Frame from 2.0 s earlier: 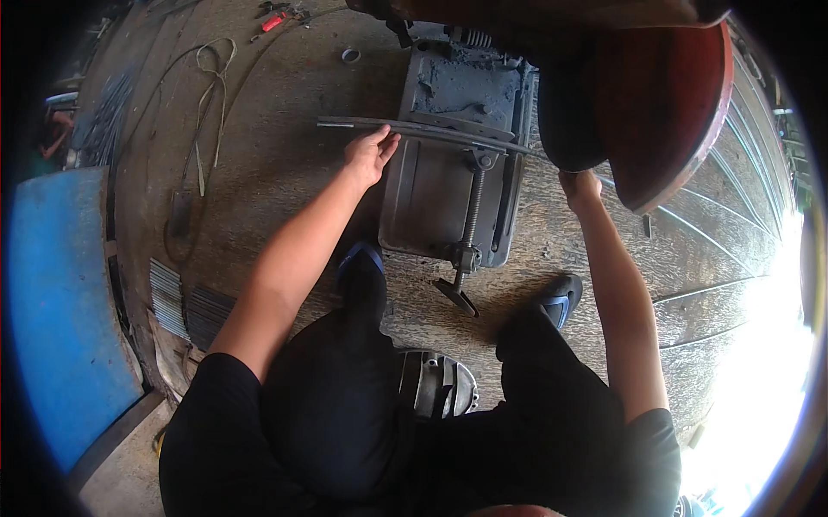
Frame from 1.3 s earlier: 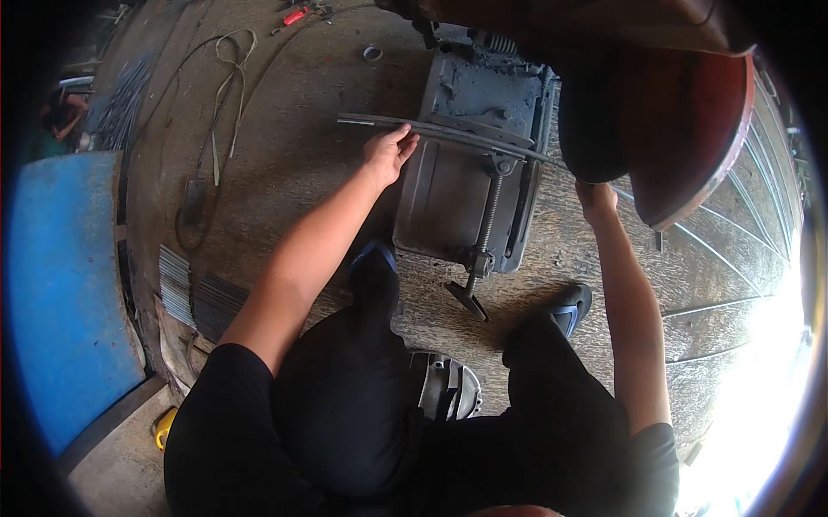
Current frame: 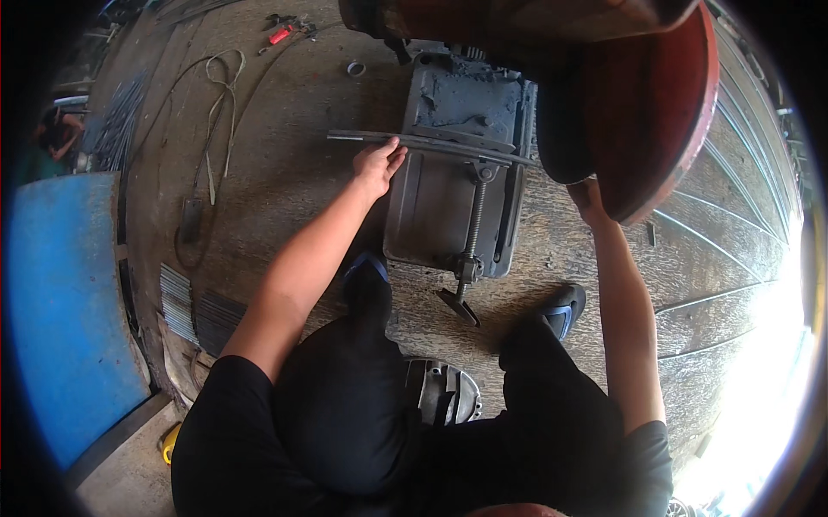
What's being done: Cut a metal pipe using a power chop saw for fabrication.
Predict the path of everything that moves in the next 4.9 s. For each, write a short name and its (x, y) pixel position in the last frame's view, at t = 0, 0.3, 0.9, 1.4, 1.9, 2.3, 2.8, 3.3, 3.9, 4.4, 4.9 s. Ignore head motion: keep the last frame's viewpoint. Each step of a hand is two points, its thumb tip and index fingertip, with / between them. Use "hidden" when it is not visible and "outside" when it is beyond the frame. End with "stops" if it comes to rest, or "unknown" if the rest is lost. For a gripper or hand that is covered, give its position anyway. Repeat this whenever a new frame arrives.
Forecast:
bundle of thin metal rods: (450, 147) (447, 148) (450, 146) (432, 150) (449, 146) (439, 146) hidden hidden hidden hidden hidden
red chop saw head: (615, 78) (615, 78) (615, 78) (615, 78) (618, 76) (568, 121) (541, 207) (525, 206) (536, 206) (526, 203) (539, 202)
left hand: (396, 140)/(393, 141) (394, 140)/(390, 143) (403, 139)/(400, 141) (380, 143)/(374, 147) (398, 139)/(395, 142) (392, 139)/(389, 142) (406, 133)/(409, 137) (392, 133)/(390, 130) (415, 136)/(411, 136) (393, 135)/(389, 130) (395, 133)/(391, 134)
right hand: (584, 166)/(578, 158) (564, 185)/(572, 166) (579, 185)/(577, 180) (565, 174)/(562, 175) outside (663, 69)/(678, 30) (591, 249)/(618, 199) (561, 250)/(594, 207) (575, 261)/(605, 217) (575, 237)/(611, 175) (608, 66)/(601, 33)

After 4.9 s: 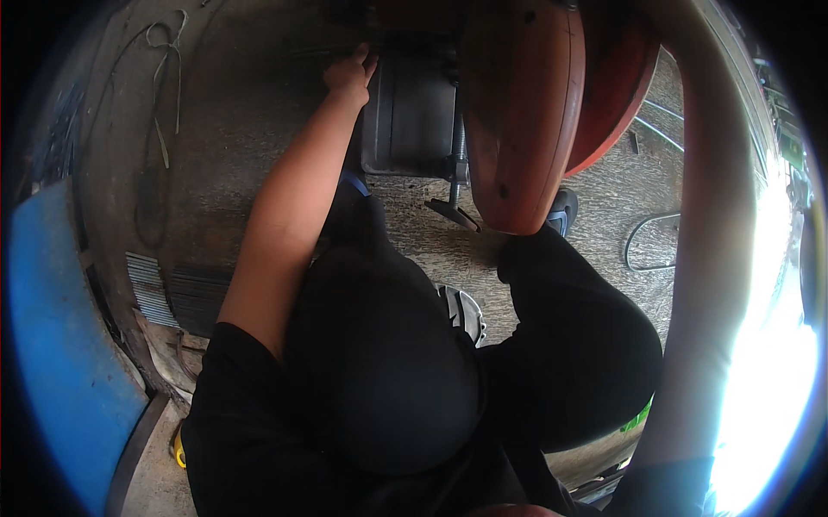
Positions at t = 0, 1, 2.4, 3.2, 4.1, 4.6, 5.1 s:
red chop saw head: (550, 78) (523, 93) (525, 87) (524, 105) (504, 87) (513, 90) (514, 88)
left hand: (364, 47)/(358, 51) (365, 44)/(363, 48) (433, 173)/(419, 171) (478, 251)/(473, 247) (456, 201)/(453, 211) (449, 197)/(434, 193) (468, 232)/(464, 230)
right hand: outside outside (615, 16)/outside (642, 28)/outside (618, 23)/outside stops

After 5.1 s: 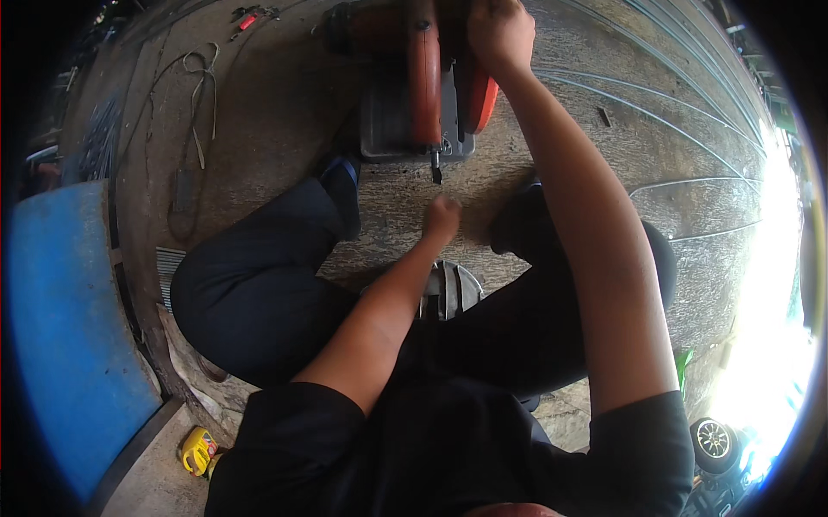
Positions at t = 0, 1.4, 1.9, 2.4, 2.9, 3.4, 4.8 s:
red chop saw head: (439, 57) (440, 54) (439, 57) (448, 56) (443, 49) (435, 40) (441, 42)
left hand: (458, 210)/(456, 212) (474, 227)/(475, 209) (474, 214)/(468, 204) (434, 167)/(440, 169) (432, 179)/(434, 177) (442, 169)/(437, 166) (436, 166)/(433, 164)
right hand: outside outside outside outside outside outside (525, 103)/(528, 99)

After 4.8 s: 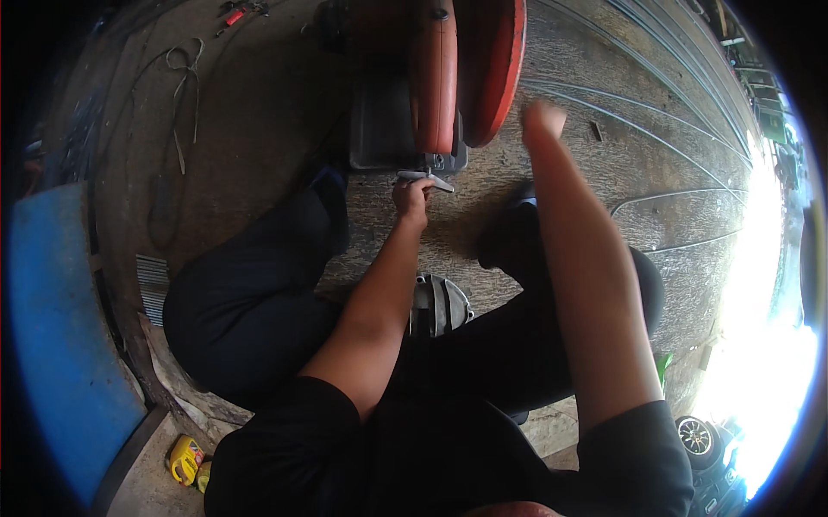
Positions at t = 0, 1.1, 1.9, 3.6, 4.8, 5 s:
red chop saw head: (453, 54) (453, 54) (453, 54) (491, 17) (476, 10) (478, 15)
left hand: (432, 176)/(428, 174) (410, 169)/(417, 176) (433, 182)/(413, 178) outside outside outside
right hand: (528, 118)/(531, 114) (445, 187)/(447, 185) (433, 193)/(439, 192) (453, 165)/(433, 160) outside outside

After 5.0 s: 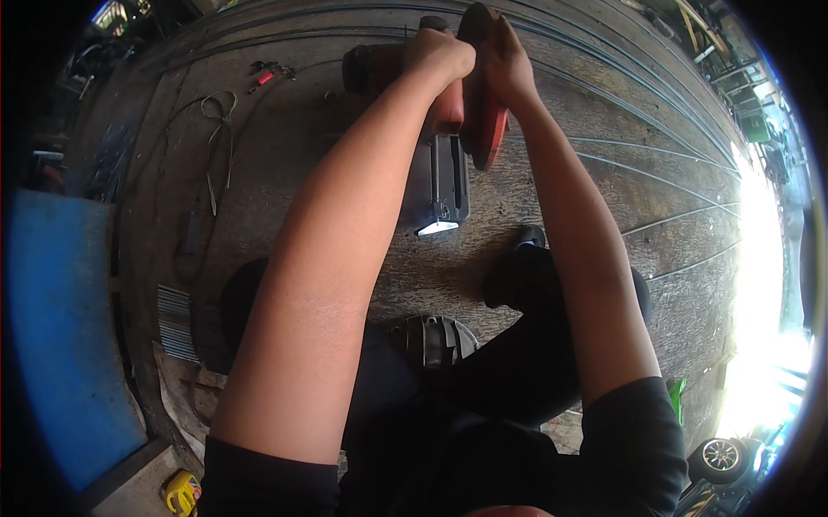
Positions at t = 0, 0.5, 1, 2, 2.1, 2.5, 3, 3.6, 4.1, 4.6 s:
red chop saw head: (462, 85) (454, 98) (452, 102) (451, 113) (453, 113) (450, 117) (449, 119) (452, 117) (450, 111) (450, 110)
left hand: (458, 57)/(442, 50) (450, 90)/(440, 86) (450, 105)/(436, 100) (454, 131)/(427, 117) (455, 132)/(428, 119) (454, 137)/(426, 123) (460, 142)/(429, 128) (457, 159)/(430, 132) stops
right hand: (485, 39)/(505, 18) (485, 66)/(501, 38) (484, 81)/(499, 55) (483, 101)/(499, 75) (482, 103)/(499, 76) (479, 108)/(497, 81) (482, 112)/(500, 86) (482, 122)/(499, 95) stops

